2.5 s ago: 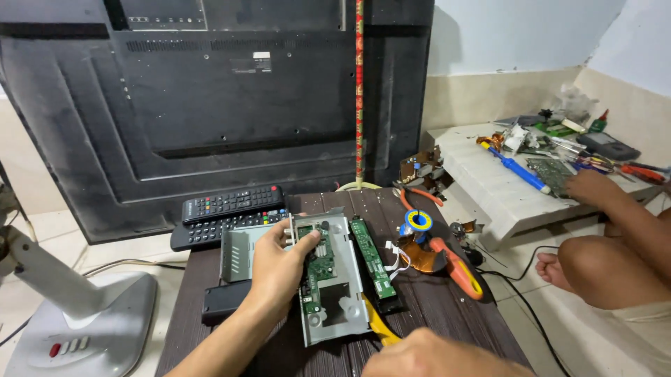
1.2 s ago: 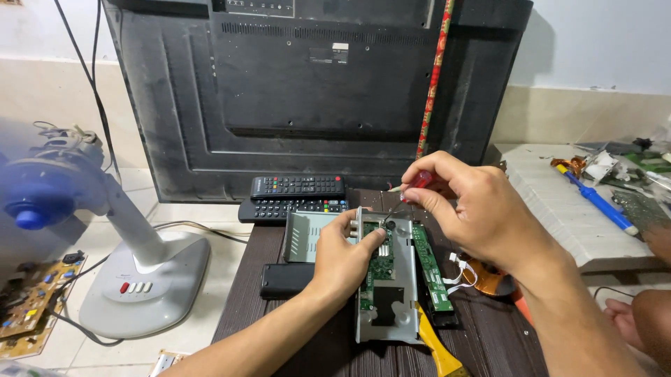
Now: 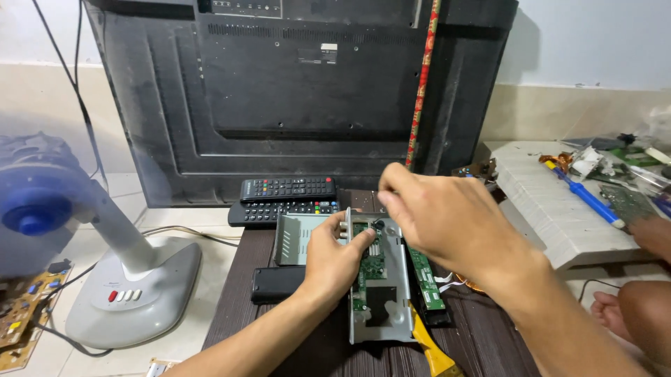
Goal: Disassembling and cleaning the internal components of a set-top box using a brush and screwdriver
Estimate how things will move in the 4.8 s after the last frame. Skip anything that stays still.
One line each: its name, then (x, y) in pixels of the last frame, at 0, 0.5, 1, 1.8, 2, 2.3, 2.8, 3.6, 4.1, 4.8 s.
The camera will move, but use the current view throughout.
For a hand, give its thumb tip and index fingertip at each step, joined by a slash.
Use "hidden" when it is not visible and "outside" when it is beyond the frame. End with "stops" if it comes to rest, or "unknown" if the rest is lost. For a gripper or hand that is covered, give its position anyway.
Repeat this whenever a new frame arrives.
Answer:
right hand: (393, 197)/(403, 191) (370, 191)/(404, 181) (376, 205)/(391, 198) (372, 210)/(380, 205) (389, 202)/(397, 203) (400, 201)/(403, 195) (407, 212)/(415, 193) (395, 221)/(404, 209) (409, 219)/(423, 222) (395, 222)/(414, 211)

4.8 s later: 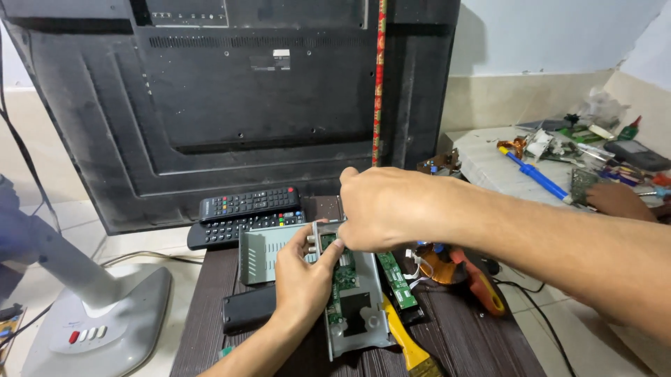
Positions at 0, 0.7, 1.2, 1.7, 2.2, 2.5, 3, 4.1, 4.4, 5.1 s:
red-handled screwdriver: hidden (358, 214) (351, 209) (364, 207) (367, 202) (355, 209) (349, 209) (373, 198) (357, 206) (348, 205)
right hand: (357, 226)/(376, 213) (362, 209)/(377, 194) (335, 206)/(367, 185) (355, 210)/(387, 182) (359, 204)/(391, 187) (340, 210)/(373, 196) (326, 209)/(364, 199) (362, 199)/(386, 173) (346, 200)/(386, 187) (346, 202)/(363, 182)

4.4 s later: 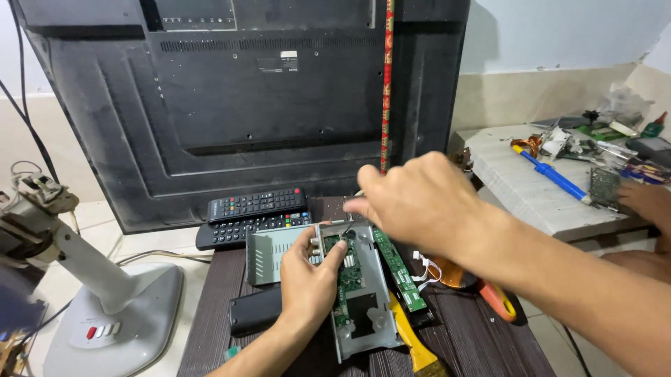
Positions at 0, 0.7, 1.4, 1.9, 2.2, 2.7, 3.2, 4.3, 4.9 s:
red-handled screwdriver: (360, 210) (351, 209) (361, 206) (363, 208) (367, 200) (379, 207) (357, 212) stops
right hand: (349, 205)/(389, 192) (349, 207)/(366, 187) (356, 208)/(375, 189) (375, 216)/(374, 188) (361, 209)/(392, 182) (381, 213)/(399, 187) (360, 214)/(373, 187) (372, 212)/(374, 204) (359, 205)/(392, 207)

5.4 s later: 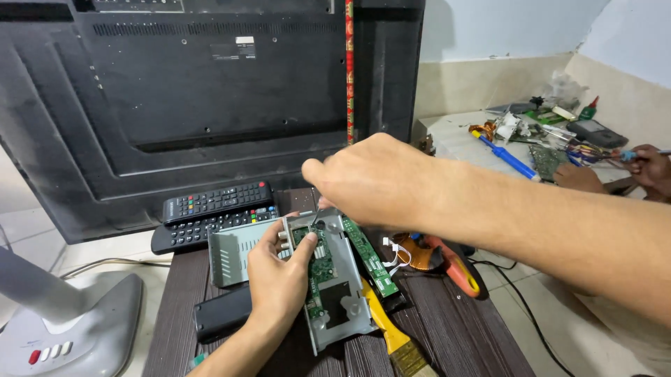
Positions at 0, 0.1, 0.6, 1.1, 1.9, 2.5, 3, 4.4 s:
red-handled screwdriver: (319, 203) (323, 204) (323, 206) (329, 210) (327, 212) (324, 213) (322, 213) (426, 322)
left hand: (310, 242)/(300, 219) (311, 242)/(300, 219) (313, 241)/(303, 221) (313, 241)/(303, 221) (312, 240)/(299, 216) (317, 241)/(299, 220) (313, 237)/(295, 218) (302, 230)/(300, 205)
right hand: (323, 197)/(342, 179) (319, 196)/(355, 185) (317, 200)/(352, 186) (328, 206)/(357, 206) (329, 207)/(354, 204) (330, 218)/(335, 208) (326, 207)/(341, 215) (429, 342)/(417, 315)

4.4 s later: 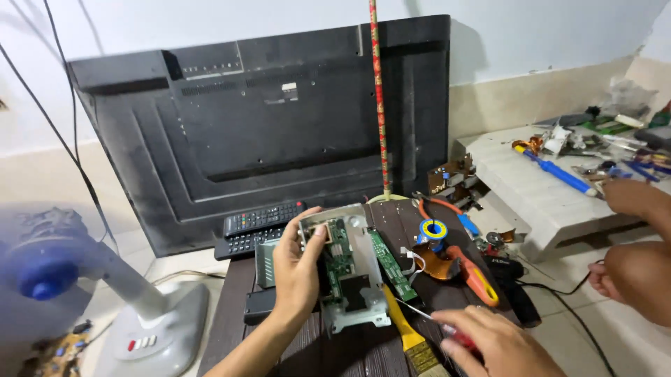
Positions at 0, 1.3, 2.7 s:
metal set-top box chassis with green circuit board: (346, 269) (326, 263) (334, 251)
yellow-handled brush: (411, 337) (389, 281) (378, 321)
red-handled screwdriver: (446, 328) (447, 366) hidden
left hand: (322, 232)/(321, 211) (293, 222)/(309, 231) (316, 218)/(314, 216)
right hand: (448, 347)/(436, 320) (373, 292)/(367, 289) (367, 329)/(355, 320)

